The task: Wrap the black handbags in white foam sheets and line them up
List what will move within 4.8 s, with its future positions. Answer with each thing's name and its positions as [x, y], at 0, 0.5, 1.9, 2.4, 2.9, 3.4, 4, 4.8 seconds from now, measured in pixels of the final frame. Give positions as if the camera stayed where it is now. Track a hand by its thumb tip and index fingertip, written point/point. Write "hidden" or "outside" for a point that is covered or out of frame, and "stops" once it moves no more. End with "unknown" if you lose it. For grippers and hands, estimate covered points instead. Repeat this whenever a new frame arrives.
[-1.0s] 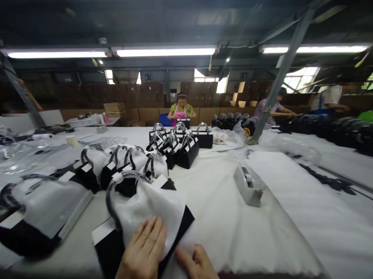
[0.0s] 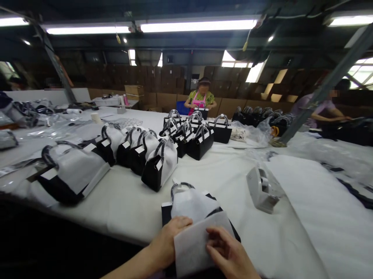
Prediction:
black handbag with white foam sheet: [197, 229] [194, 222] [193, 223] [189, 209] [192, 212] [194, 228] stops
left hand: [192, 238]/[199, 232] [192, 237]/[194, 237] [181, 225]/[181, 229] [181, 228]/[176, 223] [180, 231]/[172, 216] [180, 226]/[172, 219] [183, 228]/[177, 223] [183, 227]/[179, 222]
right hand: [210, 242]/[206, 228] [213, 232]/[213, 228] [194, 227]/[185, 211] [175, 209]/[178, 216] [176, 212]/[177, 212] [181, 196]/[179, 192] [218, 211]/[216, 211] [207, 206]/[209, 204]

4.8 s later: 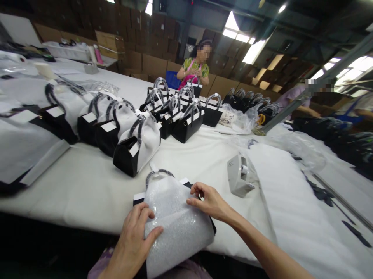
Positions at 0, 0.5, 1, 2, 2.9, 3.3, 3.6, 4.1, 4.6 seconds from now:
black handbag with white foam sheet: [176, 220] [165, 199] [154, 175] [154, 175] [154, 175] [154, 175] [154, 175] [154, 175] [172, 226]
black handbag with white foam sheet: [26, 151] [26, 151] [26, 151] [1, 142] outside hidden hidden hidden hidden
left hand: [161, 226]/[157, 218] [163, 233]/[158, 213] unknown
right hand: [192, 201]/[194, 198] [142, 177]/[149, 184] [45, 165]/[47, 163] [37, 157]/[40, 157] outside outside/[12, 127] [26, 118]/[45, 114] [206, 154]/[207, 158] [197, 207]/[203, 193]

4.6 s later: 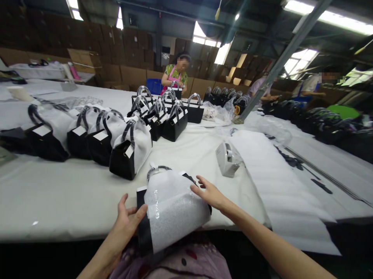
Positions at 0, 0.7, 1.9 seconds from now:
left hand: [145, 200]/[130, 192] [157, 195]/[135, 182] [142, 205]/[147, 211]
right hand: [190, 184]/[194, 175] [187, 184]/[189, 177] [201, 201]/[199, 180]

